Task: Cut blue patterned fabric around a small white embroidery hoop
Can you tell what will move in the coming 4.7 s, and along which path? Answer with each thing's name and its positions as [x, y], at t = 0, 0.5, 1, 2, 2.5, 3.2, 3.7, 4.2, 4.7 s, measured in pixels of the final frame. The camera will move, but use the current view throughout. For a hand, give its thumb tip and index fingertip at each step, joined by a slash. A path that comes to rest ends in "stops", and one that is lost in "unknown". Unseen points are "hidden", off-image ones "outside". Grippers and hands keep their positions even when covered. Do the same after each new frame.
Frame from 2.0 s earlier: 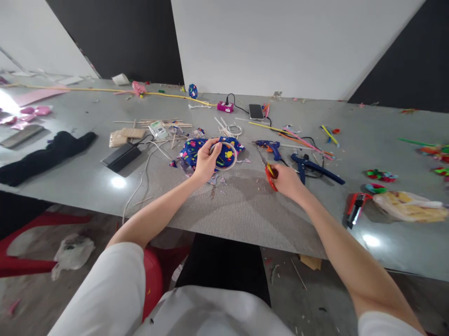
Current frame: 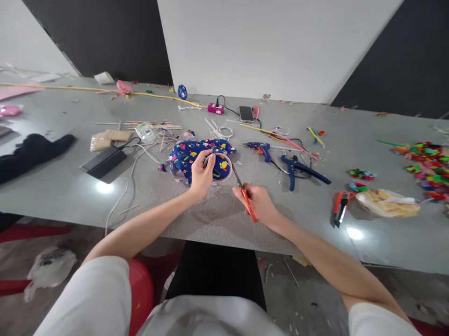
red and yellow scissors: [243, 191] [254, 181] stops
small white embroidery hoop: [220, 168] [220, 167] [223, 170] [224, 174] stops
small blue patterned fabric circle: [220, 168] [221, 167] [223, 170] [224, 174] [224, 174] [225, 178] stops
left hand: [214, 155]/[215, 154] [216, 154]/[217, 152] [223, 157]/[223, 156] [225, 163]/[227, 159] [226, 163]/[227, 159] [229, 169]/[234, 164] [228, 165]/[225, 163] [229, 167]/[227, 167] [229, 168]/[228, 163]
right hand: [232, 189]/[246, 201] [242, 185]/[259, 189] [245, 189]/[261, 190] [247, 190]/[266, 192] [247, 188]/[266, 192] [248, 191]/[264, 192] [248, 187]/[267, 190] [249, 190]/[264, 188] [248, 191]/[265, 189]

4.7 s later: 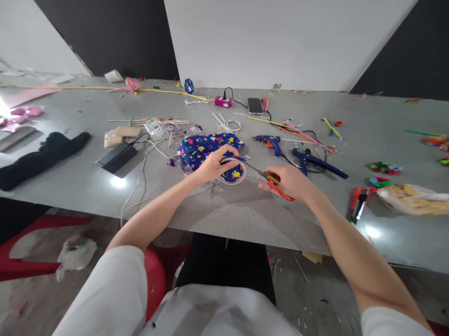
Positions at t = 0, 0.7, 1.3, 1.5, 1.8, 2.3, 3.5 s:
red and yellow scissors: [267, 177] [267, 180] [268, 180] [268, 179] [266, 179] [264, 181] [269, 163]
small white embroidery hoop: [233, 171] [233, 176] [232, 178] [233, 176] [233, 175] [233, 177] [242, 172]
small blue patterned fabric circle: [233, 172] [233, 178] [233, 179] [233, 178] [233, 177] [233, 179] [243, 172]
left hand: [237, 162]/[236, 157] [240, 168]/[243, 160] [241, 170]/[242, 159] [240, 169]/[241, 157] [240, 168]/[241, 157] [240, 170]/[241, 157] [245, 166]/[245, 167]
right hand: [258, 185]/[276, 183] [257, 188]/[275, 187] [259, 185]/[278, 187] [259, 183]/[278, 185] [258, 185]/[276, 186] [255, 185]/[274, 188] [248, 175]/[247, 173]

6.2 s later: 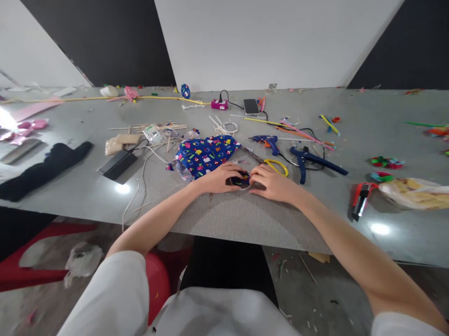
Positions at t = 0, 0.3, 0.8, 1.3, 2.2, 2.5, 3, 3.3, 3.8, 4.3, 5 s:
small white embroidery hoop: [239, 181] [240, 181] [245, 176] [250, 166] [261, 154] [257, 160] [253, 166] [250, 167] [251, 167] [242, 174] [239, 179]
small blue patterned fabric circle: [239, 180] [241, 180] [245, 178] [245, 172] [243, 182] stops
left hand: [240, 189]/[246, 181] [238, 193]/[245, 182] [240, 189]/[249, 170] [240, 182]/[244, 181] [243, 187]/[250, 181] [240, 175]/[243, 171] [240, 167]/[240, 168] [234, 161]/[235, 170] [233, 161]/[230, 164] [209, 156]/[221, 148] [226, 166]/[238, 166]
right hand: [250, 190]/[250, 186] [250, 187]/[249, 186] [254, 180]/[252, 183] [259, 172]/[255, 172] [267, 164]/[266, 164] [267, 164]/[266, 167] [267, 163]/[265, 170] [264, 165]/[261, 171] [264, 165]/[261, 172] [250, 180]/[251, 183] [243, 187]/[244, 190]

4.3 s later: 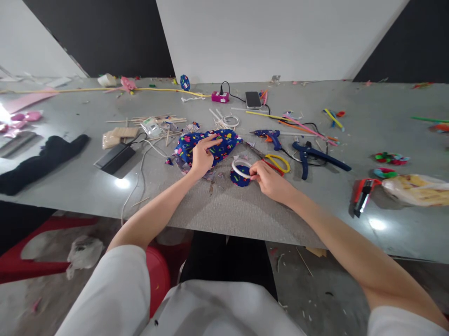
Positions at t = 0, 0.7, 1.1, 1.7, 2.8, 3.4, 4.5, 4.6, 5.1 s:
small white embroidery hoop: [243, 169] [241, 174] [240, 176] [242, 175] [246, 187] [247, 182] [245, 172] [245, 171] [240, 164]
small blue patterned fabric circle: [241, 175] [241, 175] [241, 175] [242, 175] [247, 188] [247, 180] [246, 172] [246, 171] [241, 165]
left hand: [210, 151]/[222, 142] [227, 161]/[239, 161] [231, 164]/[241, 163] [233, 170]/[241, 165] [240, 179]/[246, 175] [246, 170]/[243, 178] [242, 163]/[242, 161] [241, 162]/[241, 161] [236, 153]/[228, 159]
right hand: [252, 175]/[253, 178] [245, 182]/[245, 186] [245, 183]/[245, 187] [242, 189]/[247, 164] [249, 179]/[251, 177] [251, 171]/[252, 171] [258, 162]/[256, 171] [257, 162]/[255, 170] [251, 170]/[250, 167]

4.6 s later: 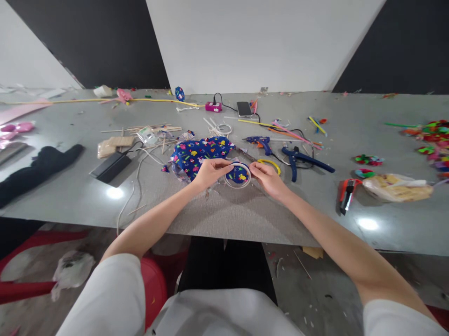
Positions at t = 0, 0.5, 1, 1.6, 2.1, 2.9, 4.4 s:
left hand: [234, 167]/[234, 166] [229, 159]/[222, 164] [229, 160]/[223, 164] [233, 163]/[229, 167] [234, 168]/[233, 166] [231, 169]/[230, 167] [236, 178]/[236, 177]
right hand: [249, 167]/[248, 174] [243, 174]/[243, 171] [242, 173]/[244, 172] [249, 165]/[249, 165] [251, 165]/[249, 164] [248, 176]/[246, 174] [242, 172]/[244, 173]

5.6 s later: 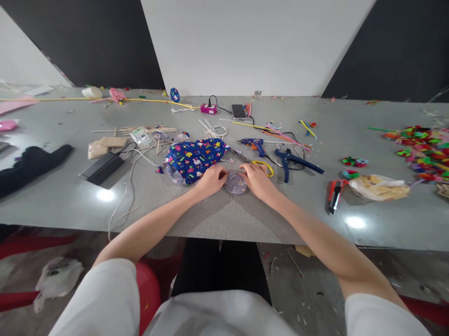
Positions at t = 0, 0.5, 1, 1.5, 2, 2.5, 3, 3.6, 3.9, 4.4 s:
left hand: [225, 176]/[228, 177] [229, 178]/[228, 177] [228, 180]/[231, 174] [218, 175]/[226, 179] [214, 167]/[223, 166] [215, 168]/[224, 168] [224, 178]/[225, 172] [225, 183]/[228, 172] [218, 177]/[226, 169] [215, 171]/[223, 169]
right hand: [243, 173]/[238, 171] [242, 178]/[245, 177] [242, 173]/[243, 173] [237, 193]/[232, 186] [229, 191]/[230, 168] [229, 186]/[234, 163] [231, 185]/[235, 163] [231, 185]/[235, 165] [232, 185]/[235, 163] [229, 187]/[231, 165]

